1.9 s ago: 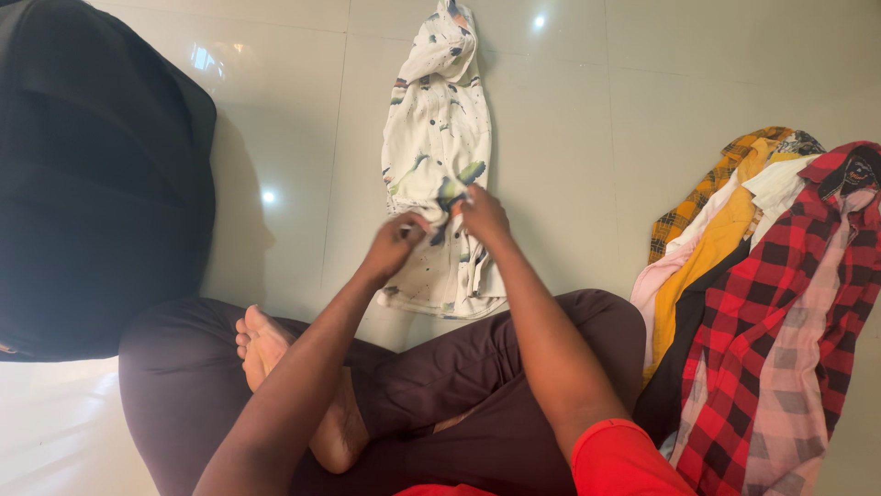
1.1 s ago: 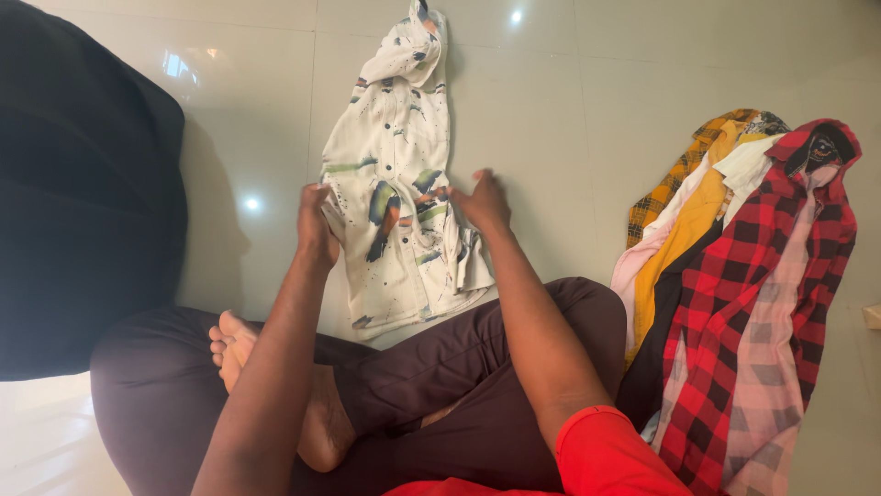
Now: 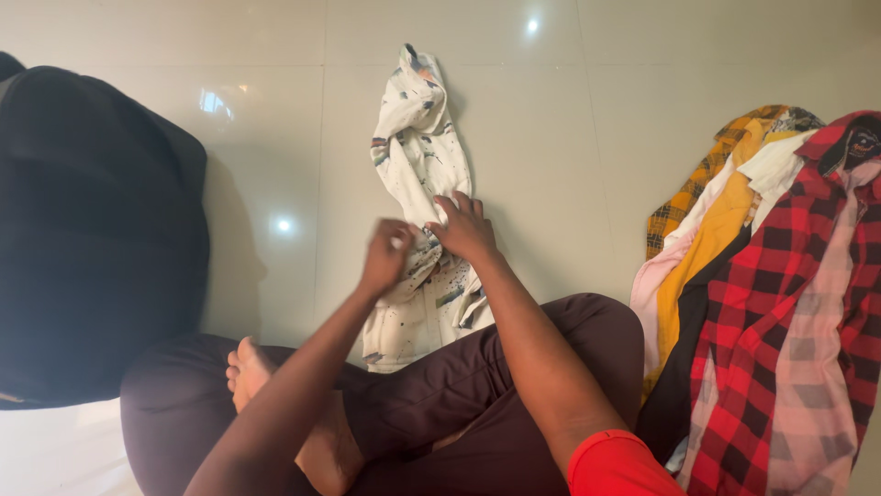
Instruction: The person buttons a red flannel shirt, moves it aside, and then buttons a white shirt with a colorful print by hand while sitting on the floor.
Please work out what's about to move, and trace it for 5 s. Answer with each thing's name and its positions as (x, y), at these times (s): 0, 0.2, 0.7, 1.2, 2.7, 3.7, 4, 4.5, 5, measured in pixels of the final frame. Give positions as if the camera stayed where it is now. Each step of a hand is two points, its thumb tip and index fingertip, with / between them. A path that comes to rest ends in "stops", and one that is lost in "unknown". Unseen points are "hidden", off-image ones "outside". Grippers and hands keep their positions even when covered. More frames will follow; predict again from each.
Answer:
white shirt with colorful print: (427, 200) (422, 206) (431, 204) (416, 161) (378, 188) (370, 185) (373, 188) (384, 174) (394, 190)
left hand: (413, 232)/(408, 228) (381, 166)/(364, 165) (361, 106)/(366, 108) (301, 96)/(257, 81) (369, 296)/(381, 270) (363, 247)/(334, 210) (365, 249)/(333, 212) (378, 246)/(338, 217) (337, 243)/(307, 249)
right hand: (428, 227)/(439, 196) (426, 226)/(435, 197) (461, 209)/(476, 189) (473, 168)/(498, 163) (478, 196)/(484, 183) (574, 148)/(585, 141) (477, 273)/(468, 247) (556, 171)/(570, 156) (479, 270)/(483, 250)

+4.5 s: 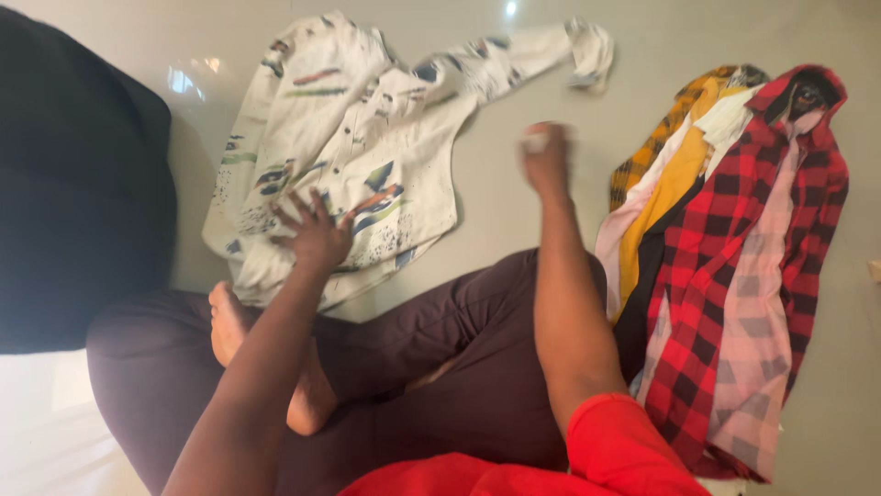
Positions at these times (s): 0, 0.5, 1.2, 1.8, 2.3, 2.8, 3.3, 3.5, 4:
white shirt with colorful print: (358, 145) (369, 162) (366, 163) (374, 163) (393, 163) (393, 162) (390, 151) (382, 153) (407, 137)
left hand: (354, 215)/(315, 188) (313, 213)/(285, 220) (285, 210)/(267, 203) (379, 237)/(349, 195) (366, 109)/(355, 95) (375, 64)/(354, 39) (335, 29)/(334, 18) (323, 87)/(320, 63) (453, 42)/(438, 24)
right hand: (522, 144)/(534, 129) (451, 238)/(455, 222) (500, 184)/(495, 168) (438, 219)/(440, 184) (417, 210)/(415, 186) (410, 215)/(417, 198) (413, 206)/(420, 192) (407, 193)/(413, 177) (399, 216)/(425, 221)

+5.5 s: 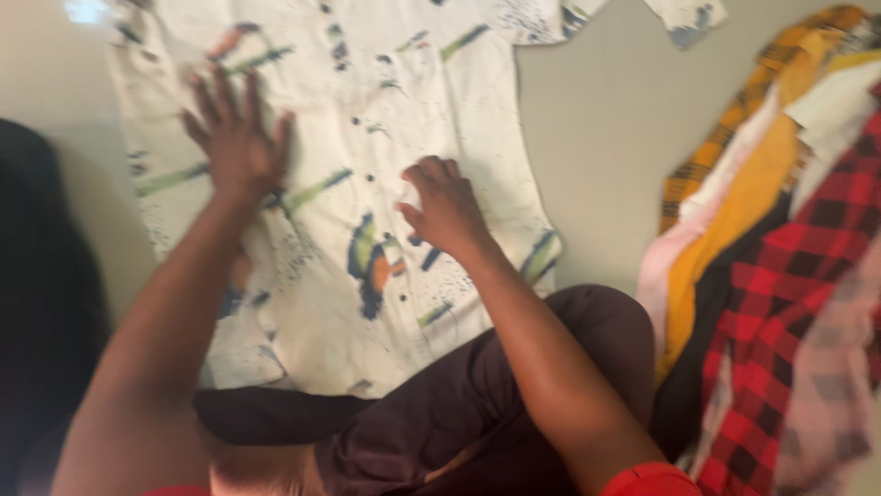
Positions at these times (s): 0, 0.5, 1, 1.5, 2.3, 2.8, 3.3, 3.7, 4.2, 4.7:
white shirt with colorful print: (365, 158) (369, 167) (381, 167) (371, 154) (364, 145) (370, 150) (369, 164) (372, 160) (365, 168) (371, 155)
left hand: (290, 114)/(248, 70) (282, 137)/(243, 107) (298, 242)/(277, 218) (271, 277)/(243, 264) (207, 219)/(160, 209) (181, 132)/(154, 114) unknown
right hand: (404, 205)/(408, 175) (450, 170)/(453, 152) (545, 200)/(551, 203) (553, 218)/(561, 214) (476, 223)/(485, 186) (463, 201)/(471, 177) (459, 197)/(463, 172) (465, 191)/(476, 155) (504, 190)/(525, 176) (525, 220)/(530, 212)

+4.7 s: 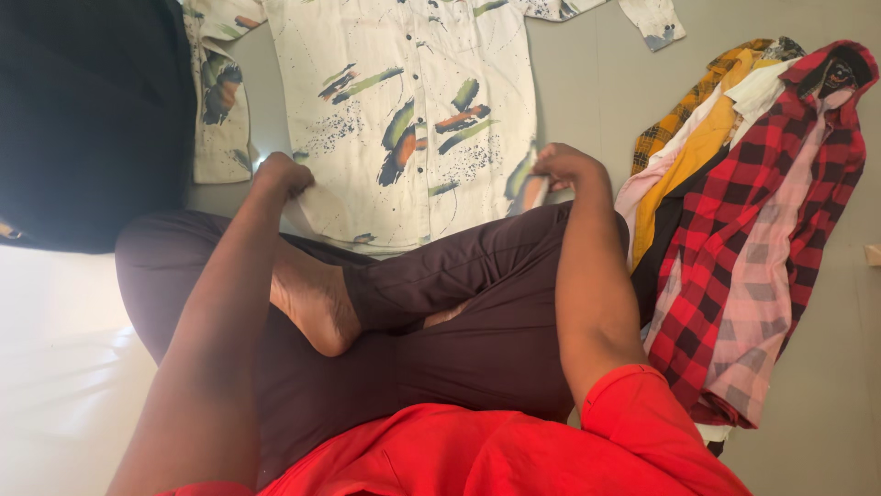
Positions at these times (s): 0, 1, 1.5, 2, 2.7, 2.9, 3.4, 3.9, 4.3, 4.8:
white shirt with colorful print: (410, 90) (417, 79) (416, 81) (412, 72) (411, 78) (410, 84) (411, 93) (419, 96) (414, 97) (414, 101)
left hand: (315, 184)/(302, 189) (323, 205)/(303, 198) (324, 200)/(316, 203) (320, 205)/(299, 207) (416, 235)/(389, 173) (419, 248)/(390, 178) (424, 242)/(398, 183) (429, 206)/(412, 178) (412, 169)/(413, 164) (413, 182)/(411, 182)
right hand: (534, 173)/(539, 169) (545, 184)/(553, 187) (546, 195)/(557, 191) (553, 166)/(576, 146) (489, 178)/(514, 170) (489, 200)/(514, 209) (463, 203)/(481, 199) (430, 179)/(443, 183) (431, 180)/(436, 180) (431, 193)/(434, 191)

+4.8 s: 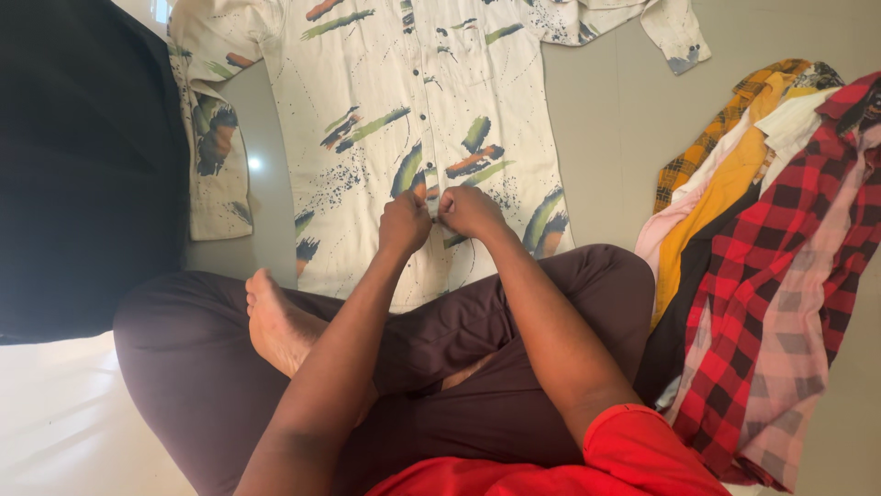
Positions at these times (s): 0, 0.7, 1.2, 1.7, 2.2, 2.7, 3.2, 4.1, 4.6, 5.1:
right hand: (442, 218)/(445, 215) (430, 232)/(444, 213) (441, 220)/(443, 213) (444, 213)/(442, 212) (442, 208)/(440, 209) stops

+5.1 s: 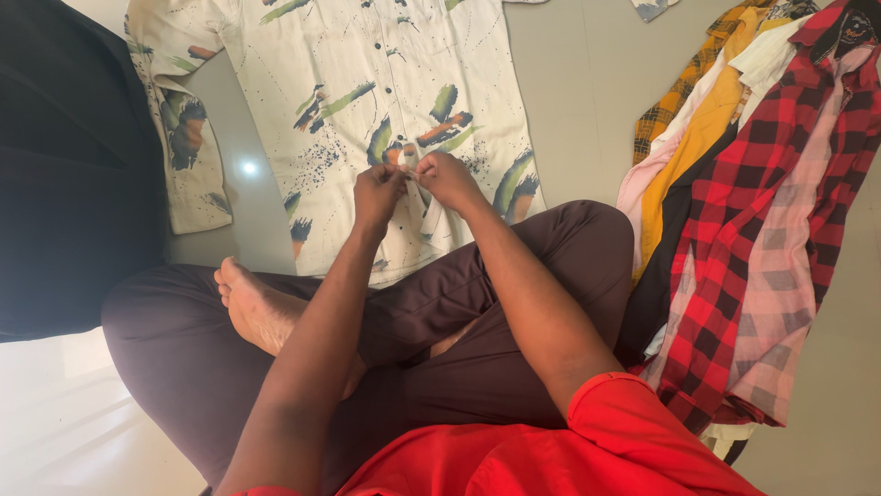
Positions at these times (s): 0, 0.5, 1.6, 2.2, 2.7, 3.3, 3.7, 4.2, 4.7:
left hand: (408, 172)/(405, 175) (376, 178)/(372, 157) (394, 169)/(370, 144) (387, 153)/(381, 147) (390, 150)/(389, 139) (394, 149)/(390, 143) stops
right hand: (416, 183)/(419, 175) (465, 187)/(454, 160) (442, 139)/(450, 126) (400, 162)/(406, 158) (407, 152)/(407, 150) (402, 145)/(404, 145) (401, 141)/(403, 142) (402, 142)/(403, 143) (403, 149)/(403, 146)

